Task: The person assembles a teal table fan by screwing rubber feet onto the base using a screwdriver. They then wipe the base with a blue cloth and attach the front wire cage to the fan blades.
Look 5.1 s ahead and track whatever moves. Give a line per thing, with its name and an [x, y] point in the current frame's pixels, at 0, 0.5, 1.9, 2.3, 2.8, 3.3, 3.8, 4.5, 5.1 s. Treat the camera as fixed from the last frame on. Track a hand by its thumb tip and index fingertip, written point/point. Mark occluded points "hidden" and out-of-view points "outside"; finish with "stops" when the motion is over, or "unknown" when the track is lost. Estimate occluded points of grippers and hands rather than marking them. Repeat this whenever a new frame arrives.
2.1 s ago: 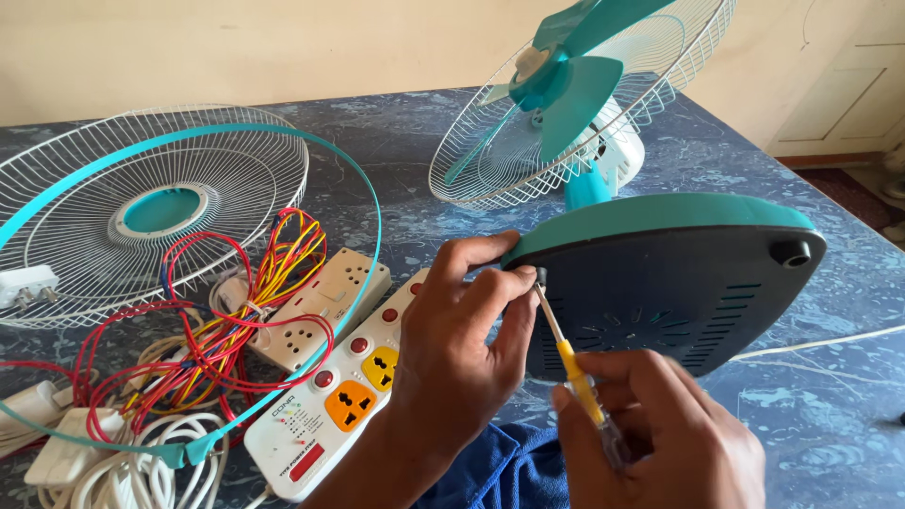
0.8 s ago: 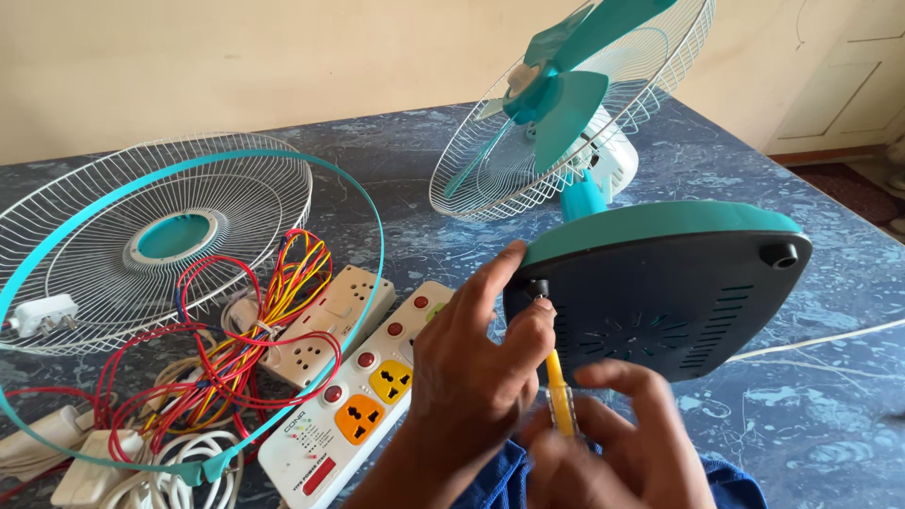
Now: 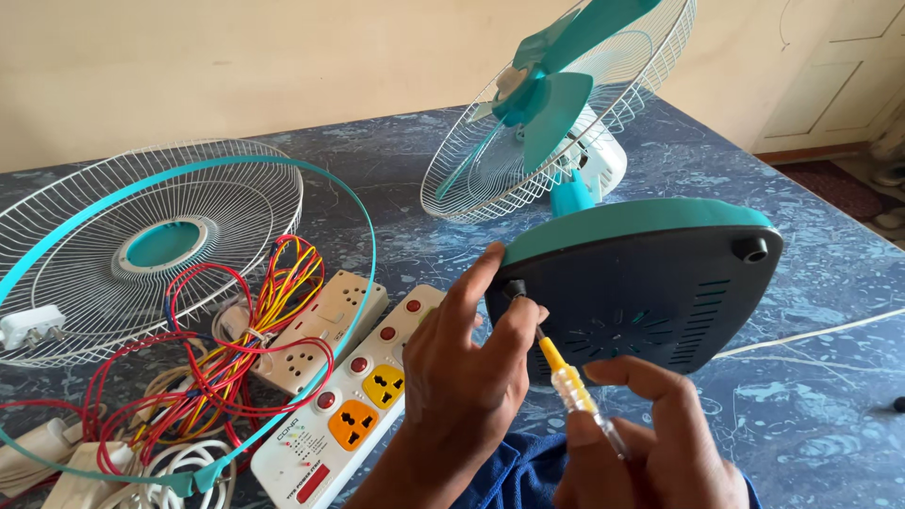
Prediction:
yellow screwdriver with clear handle: [571, 387] [575, 392] [545, 393] [551, 401] [559, 399] [552, 402] [549, 402] [555, 396] [561, 403]
black rubber foot: [515, 288] [533, 287] [516, 281] [522, 282] [526, 283] [530, 281] [524, 286] [531, 282] [534, 284]
left hand: [537, 319]/[527, 304] [544, 315]/[540, 304] [529, 301]/[525, 294] [532, 303]/[528, 295] [561, 315]/[528, 302] [550, 315]/[537, 305] [541, 309]/[530, 301] [542, 306]/[536, 296] [566, 321]/[523, 299]
right hand: [586, 410]/[604, 387] [572, 437]/[597, 412] [548, 430]/[572, 404] [544, 432]/[575, 396] [581, 427]/[589, 386] [524, 463]/[577, 402] [547, 460]/[551, 406] [577, 467]/[569, 425] [581, 459]/[610, 432]

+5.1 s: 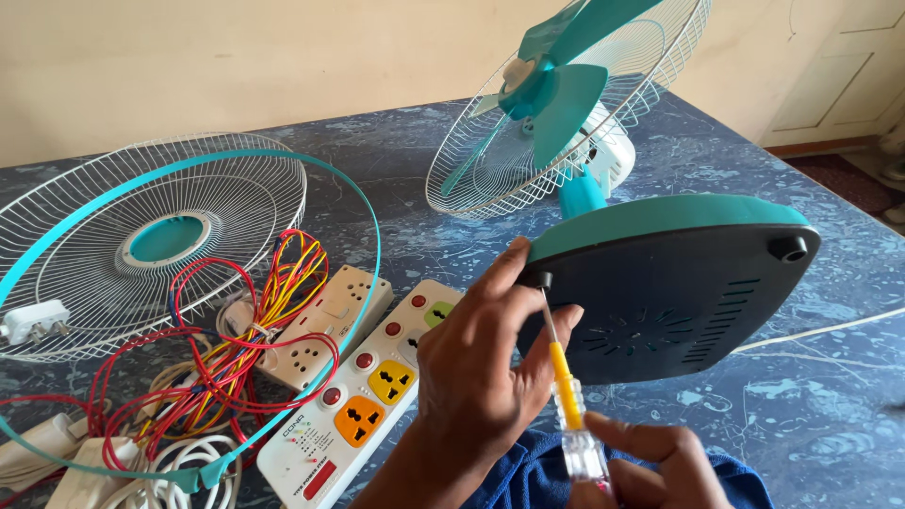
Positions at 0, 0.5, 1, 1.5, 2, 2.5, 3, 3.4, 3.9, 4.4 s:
left hand: [576, 318]/[532, 295] [566, 309]/[549, 306] [551, 304]/[547, 295] [550, 304]/[548, 295] [552, 302]/[552, 293] [552, 301]/[553, 288] [555, 301]/[556, 283] [560, 303]/[562, 287] [549, 296]/[553, 275] [547, 300]/[550, 281]
right hand: [589, 455]/[619, 428] [594, 473]/[617, 401] [592, 463]/[571, 439] [558, 458]/[557, 427] [557, 473]/[552, 423] [579, 493]/[572, 428] [587, 479]/[584, 407] [535, 436]/[602, 379] [596, 415]/[596, 387] [556, 433]/[594, 397]

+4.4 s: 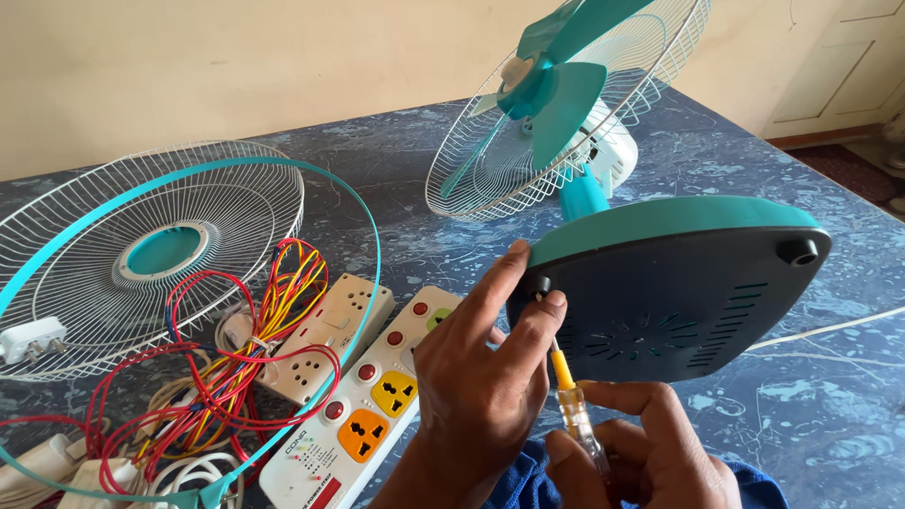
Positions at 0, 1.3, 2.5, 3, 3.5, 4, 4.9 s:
teal table fan: [628, 235] [629, 222] [679, 229] stops
yellow screwdriver with clear handle: [571, 402] [678, 445] outside [848, 401] [802, 407] [803, 419] [816, 432]
black rubber foot: [542, 284] hidden [571, 307] stops
left hand: [553, 310]/[556, 291] [545, 287]/[529, 268] [737, 497]/[708, 460] [729, 480]/[706, 473] [777, 460]/[776, 432] [758, 440]/[755, 421] [760, 431]/[746, 411]
right hand: [564, 443]/[602, 406] [678, 483]/[696, 452] outside [832, 414]/[845, 411] [762, 427]/[764, 415] [763, 443]/[766, 427] [793, 443]/[773, 434]

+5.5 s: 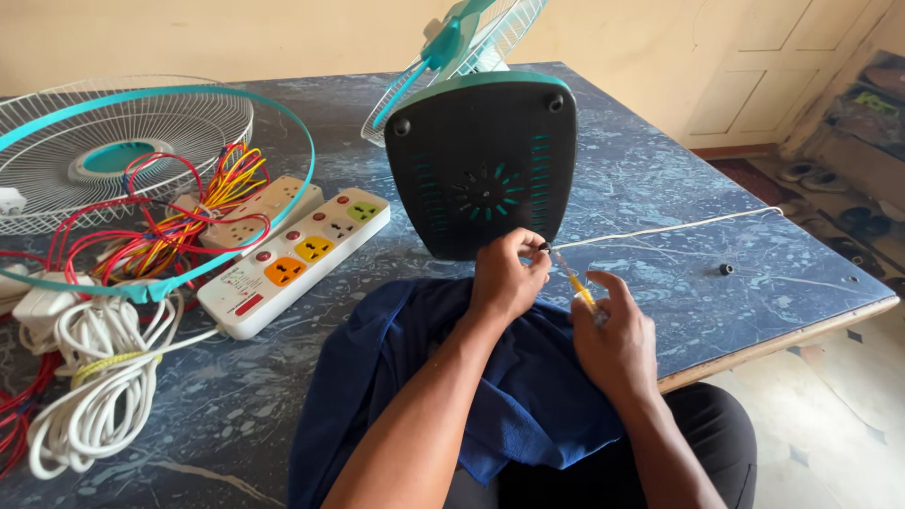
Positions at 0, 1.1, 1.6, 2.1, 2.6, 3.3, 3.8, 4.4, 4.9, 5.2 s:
right hand: [578, 300]/[589, 275] [582, 309]/[581, 292] stops

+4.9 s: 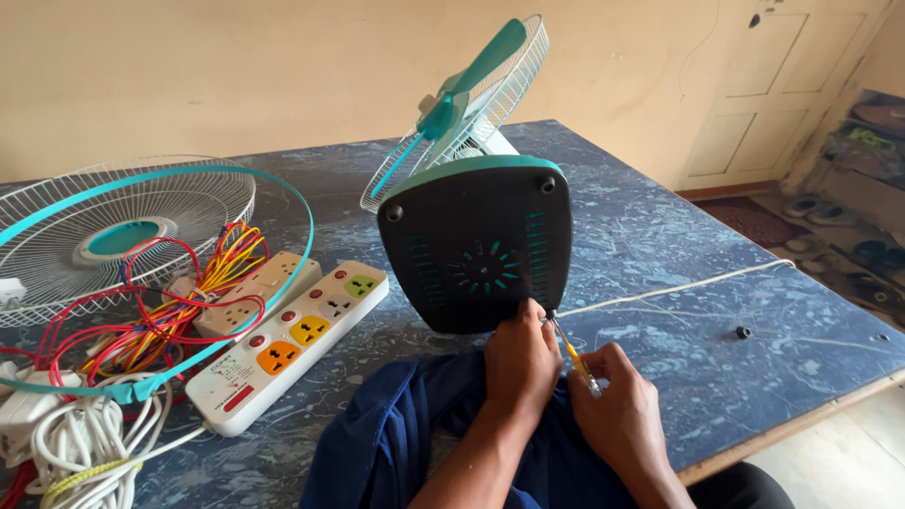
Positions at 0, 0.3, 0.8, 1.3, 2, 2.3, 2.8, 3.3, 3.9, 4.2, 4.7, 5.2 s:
yellow screwdriver with clear handle: [578, 363] [578, 362] [583, 358] [577, 364] [584, 357] [585, 350] [584, 343] [583, 350] [587, 346] [586, 347] [582, 342] [589, 346]
left hand: [548, 319]/[543, 313] [547, 319]/[542, 315] [503, 260]/[503, 267] [459, 265]/[417, 256] [462, 270]/[448, 276] [468, 273]/[447, 269] [463, 275]/[448, 274] [466, 280]/[449, 277] stops
right hand: [576, 370]/[589, 363] [575, 368]/[588, 361] [579, 363]/[593, 355] [577, 367]/[584, 367] [577, 362]/[587, 361] [582, 352]/[597, 344] [583, 354]/[589, 355] [573, 362]/[581, 363] [594, 343]/[582, 361] [574, 351]/[586, 357] [585, 341]/[577, 359] [581, 348]/[592, 348]

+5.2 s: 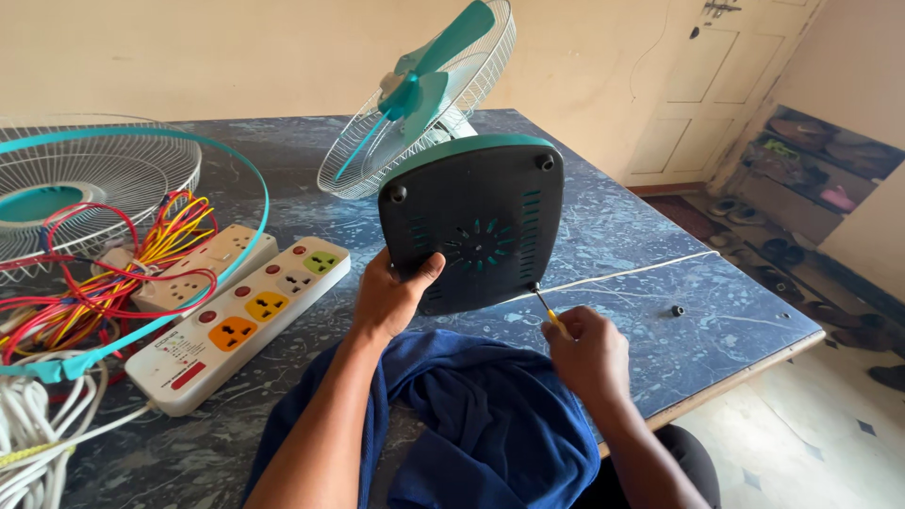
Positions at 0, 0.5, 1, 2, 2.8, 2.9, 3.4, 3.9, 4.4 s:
teal table fan: [458, 156] [464, 161] [466, 160] [468, 163] [472, 162] [471, 164] [478, 152] [473, 156] [470, 156]
left hand: [441, 259]/[433, 254] [447, 262]/[434, 256] [450, 261]/[437, 259] [447, 261]/[438, 259] [446, 264]/[444, 259] [447, 268]/[445, 265] [449, 256]/[443, 251] [448, 261]/[443, 260] [451, 279]/[443, 266]
right hand: [550, 323]/[559, 324] [561, 318]/[547, 329] [549, 329]/[558, 329] [550, 324]/[554, 322] [549, 321]/[551, 323] [554, 330]/[558, 327] [562, 320]/[565, 318] [554, 321]/[555, 314] [560, 328]/[559, 301]

